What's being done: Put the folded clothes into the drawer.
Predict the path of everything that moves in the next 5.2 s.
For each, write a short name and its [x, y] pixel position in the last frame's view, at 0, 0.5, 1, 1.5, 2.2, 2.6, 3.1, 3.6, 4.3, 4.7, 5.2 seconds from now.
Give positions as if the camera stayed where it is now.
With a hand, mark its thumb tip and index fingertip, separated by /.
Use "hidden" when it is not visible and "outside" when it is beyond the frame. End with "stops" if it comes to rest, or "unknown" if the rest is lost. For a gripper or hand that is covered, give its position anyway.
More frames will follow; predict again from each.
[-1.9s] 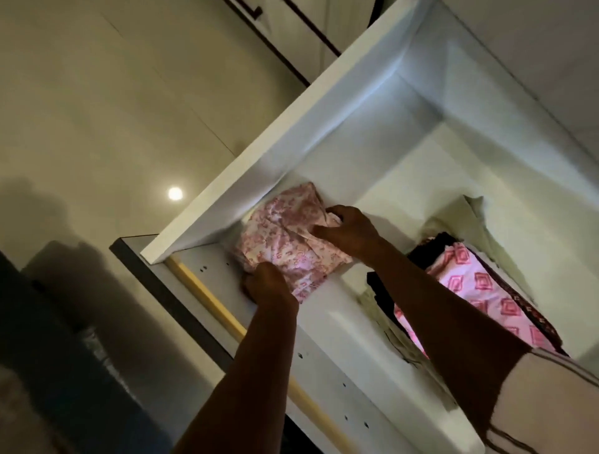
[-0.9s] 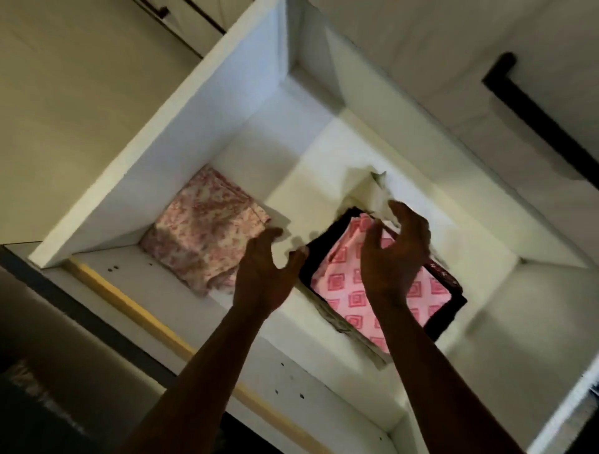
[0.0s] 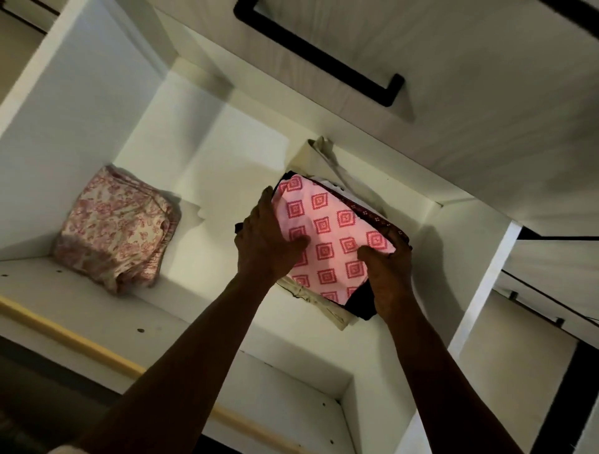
pink diamond-patterned folded garment: [328, 239] [266, 260] [170, 265] [167, 265] [190, 265] stops
plain black folded garment: [361, 301] [361, 301] [361, 301] [361, 301] [319, 242] [340, 256] [327, 245] [338, 257] [302, 340] [292, 343] [294, 341]
left hand: [313, 234]/[268, 190] [241, 250]/[235, 212] [170, 283]/[167, 277] [220, 272]/[173, 260] [285, 224]/[268, 213] [336, 260]/[328, 238] [309, 223]/[288, 190] [294, 247]/[310, 232] [259, 286]/[265, 272] [260, 301]/[259, 303] [287, 233]/[261, 195]
right hand: [356, 253]/[366, 235] [317, 249]/[288, 218] [193, 223]/[192, 209] [209, 253]/[199, 218] [311, 240]/[321, 220] [343, 219]/[333, 224] [322, 243]/[328, 222] [344, 241]/[378, 208] [352, 330]/[347, 314] [338, 358]/[345, 340] [363, 269]/[398, 242]

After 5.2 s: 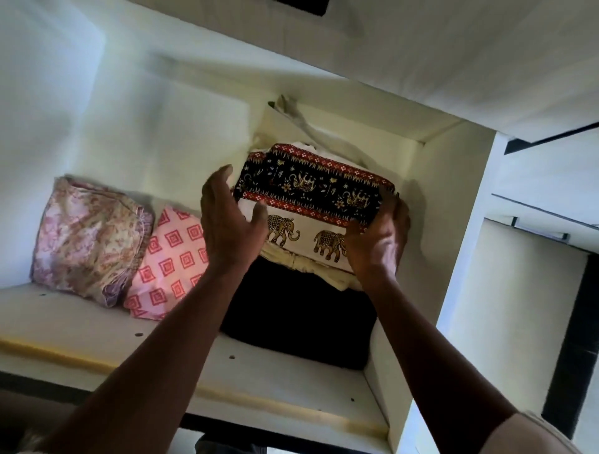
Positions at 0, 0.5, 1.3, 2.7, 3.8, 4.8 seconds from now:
elephant-print folded garment: [309, 206] [305, 205] [287, 193] [147, 110] stops
khaki folded garment: [285, 128] [285, 128] [285, 128] [302, 176] [246, 278] [246, 278]
left hand: [263, 202]/[226, 168] [281, 196]/[249, 143] [236, 177]/[242, 180] [270, 206]/[255, 159] [161, 384]/[119, 330] [177, 312]/[107, 284]
right hand: [352, 223]/[383, 187] [339, 195]/[335, 174] [354, 162]/[342, 171] [329, 207]/[375, 204] [177, 424]/[197, 363] [195, 342]/[201, 351]

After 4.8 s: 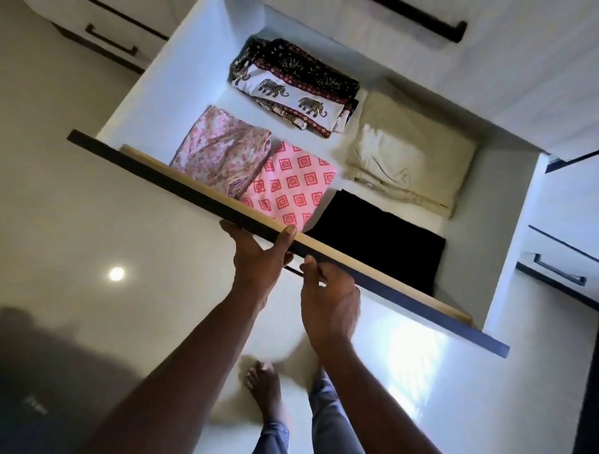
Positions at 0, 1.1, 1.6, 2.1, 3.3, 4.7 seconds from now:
white drawer with black handle: [314, 183] [353, 111] [359, 111] stops
white drawer with black handle: hidden [356, 131] [343, 152] [330, 158] [313, 236] hidden
left hand: [299, 232]/[238, 209] [345, 153]/[325, 156] [332, 146]/[336, 151] [304, 161]/[303, 179] [279, 294]/[271, 271] outside
right hand: [313, 255]/[306, 272] [375, 123]/[371, 117] [380, 120]/[372, 115] [381, 133]/[373, 120] [296, 305]/[304, 295] outside

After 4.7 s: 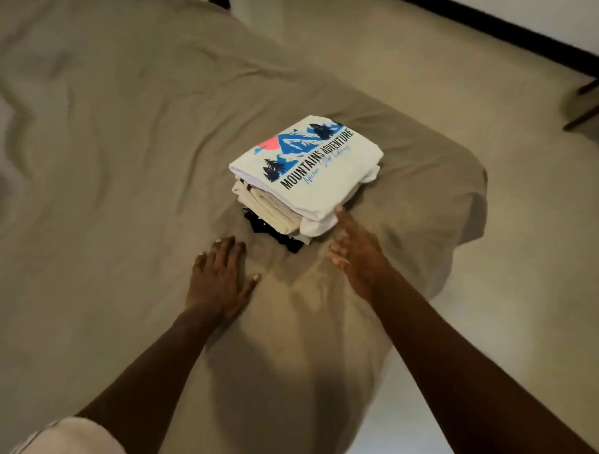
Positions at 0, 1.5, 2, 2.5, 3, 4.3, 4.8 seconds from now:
white Mountains Adventure T-shirt: [307, 164] outside outside outside outside outside outside
cream shirt with maroon shoulder stripes: [267, 208] hidden outside hidden hidden hidden outside
left hand: [257, 272]/[239, 244] outside/[551, 420] outside outside outside outside outside
right hand: [331, 209]/[328, 228] outside outside outside outside outside outside

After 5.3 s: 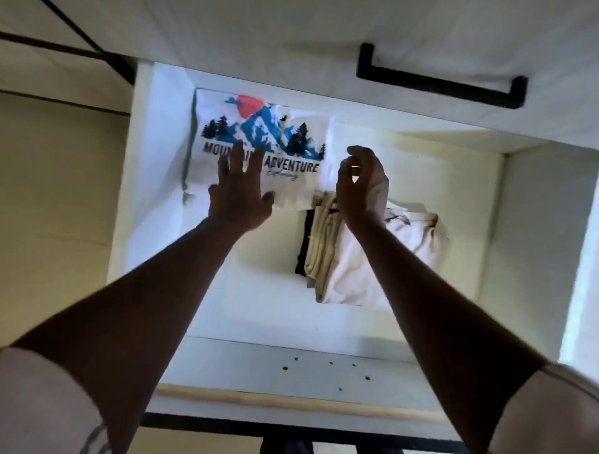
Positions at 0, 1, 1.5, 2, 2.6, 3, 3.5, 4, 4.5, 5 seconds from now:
plain beige T-shirt: [379, 262] [376, 250] [392, 249] [326, 253] [227, 270] [221, 275] [237, 277] stops
cream shirt with maroon shoulder stripes: [323, 243] [323, 243] [323, 243] [323, 243] [323, 243] [323, 243] [375, 250] [408, 243] [442, 216] [414, 172]
left hand: [273, 197]/[259, 147] [370, 272]/[316, 261] [395, 271]/[393, 267] [268, 301]/[277, 287] [251, 322]/[257, 319] [230, 327]/[233, 331] [335, 264]/[301, 254] [363, 256]/[346, 258] [375, 223]/[375, 208] [357, 186]/[343, 171]
right hand: [349, 163]/[349, 153] [416, 272]/[442, 269] [441, 285]/[433, 289] [392, 306]/[377, 267] [264, 249]/[254, 212] [280, 244]/[264, 216] [394, 266]/[411, 287] [435, 260]/[443, 262] [488, 241]/[485, 227] [444, 208]/[442, 206]

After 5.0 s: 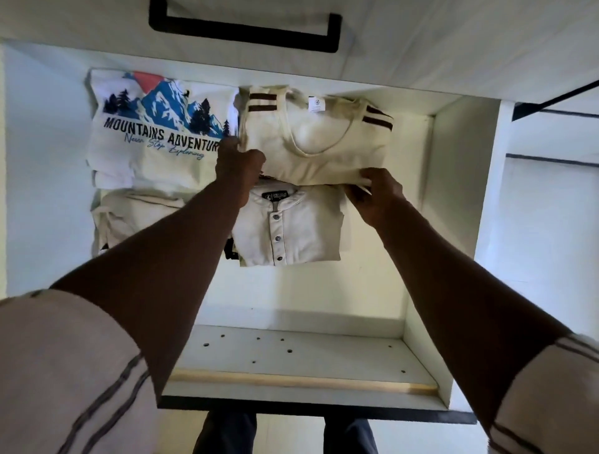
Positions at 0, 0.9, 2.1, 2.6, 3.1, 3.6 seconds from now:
beige buttoned shirt: [287, 225] [280, 223] [381, 279] [381, 279] [368, 307] [368, 307]
black T-shirt with white lettering: [230, 249] [230, 249] [230, 249] [272, 267] [260, 287] [260, 287]
left hand: [263, 158]/[250, 145] [255, 228]/[233, 237] [341, 244]/[344, 207] [278, 289]/[280, 247] [266, 417]/[243, 366] [245, 394]/[228, 348]
right hand: [357, 175]/[360, 173] [320, 231]/[331, 230] [373, 310]/[390, 327] [344, 287]/[374, 263] [261, 438]/[250, 360] [271, 393]/[264, 347]

